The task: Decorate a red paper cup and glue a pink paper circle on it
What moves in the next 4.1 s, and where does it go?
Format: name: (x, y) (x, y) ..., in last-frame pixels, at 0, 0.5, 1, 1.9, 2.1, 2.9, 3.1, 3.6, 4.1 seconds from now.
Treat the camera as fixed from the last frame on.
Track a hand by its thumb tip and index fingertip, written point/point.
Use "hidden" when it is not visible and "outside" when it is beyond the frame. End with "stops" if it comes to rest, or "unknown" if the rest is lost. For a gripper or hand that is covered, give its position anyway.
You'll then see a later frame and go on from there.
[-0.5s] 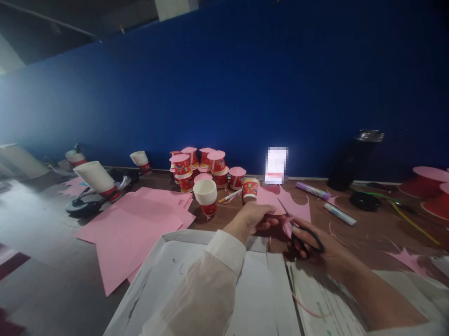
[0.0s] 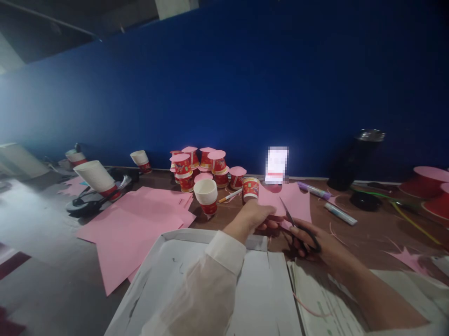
black-handled scissors: (295, 227) (297, 224) (301, 221) (303, 221) stops
pink paper sheet with scalloped edges: (296, 202) (302, 199) (318, 197) (326, 200) (326, 200) (328, 199) (328, 199) (327, 200) (321, 198)
left hand: (275, 211)/(274, 208) (273, 212)/(272, 208) (279, 216)/(281, 219) (280, 215)/(281, 218) (280, 215)/(281, 218) (279, 215)/(279, 217) (278, 214)/(280, 217) (278, 213)/(279, 216) (276, 211)/(276, 214)
right hand: (286, 225)/(281, 221) (289, 223)/(284, 220) (291, 222)/(289, 226) (293, 220)/(290, 225) (293, 220)/(292, 226) (294, 220)/(295, 231) (294, 220)/(295, 230) (294, 220)/(295, 230) (295, 221)/(303, 238)

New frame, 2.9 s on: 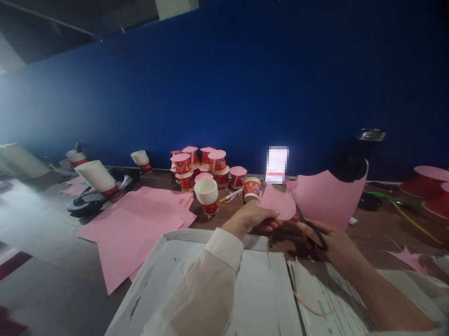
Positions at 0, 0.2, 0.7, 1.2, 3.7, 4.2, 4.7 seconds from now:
pink paper sheet with scalloped edges: (328, 199) (329, 199) (327, 199) (322, 198) (303, 210) (301, 214) hidden
left hand: (279, 214)/(280, 216) (279, 214)/(280, 217) (278, 213)/(280, 215) (276, 211)/(277, 213) (280, 205)/(274, 203) (282, 203)/(272, 201) unknown
right hand: (295, 219)/(295, 230) (295, 220)/(296, 230) (295, 220)/(295, 229) (296, 221)/(303, 237) (294, 222)/(290, 219) stops

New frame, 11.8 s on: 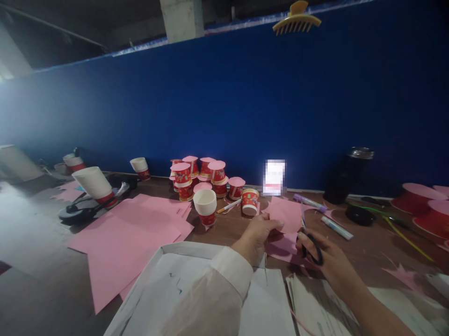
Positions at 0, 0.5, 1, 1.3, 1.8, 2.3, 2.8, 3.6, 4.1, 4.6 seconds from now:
black-handled scissors: hidden hidden (306, 238) (305, 238) (305, 237) (304, 237) (303, 238) (302, 239) (299, 240) (297, 240)
pink paper circle: (285, 215) (285, 214) (285, 215) (284, 215) (283, 213) (281, 212) (278, 210) (275, 209) (272, 208) (270, 209)
left hand: (287, 223)/(280, 218) (286, 223)/(279, 219) (287, 224)/(279, 220) (286, 222)/(278, 218) (282, 222)/(277, 217) (283, 217)/(273, 216) (278, 215)/(269, 215) (277, 213)/(267, 212) (277, 211)/(266, 209) (279, 211)/(269, 211)

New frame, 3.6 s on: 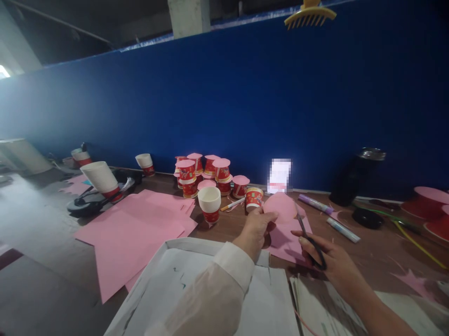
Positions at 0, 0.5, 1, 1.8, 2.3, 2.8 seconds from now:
left hand: (282, 212)/(272, 211) (282, 211)/(271, 208) (284, 211)/(274, 211) (292, 215)/(280, 220) (288, 215)/(279, 216) (287, 211)/(276, 215)

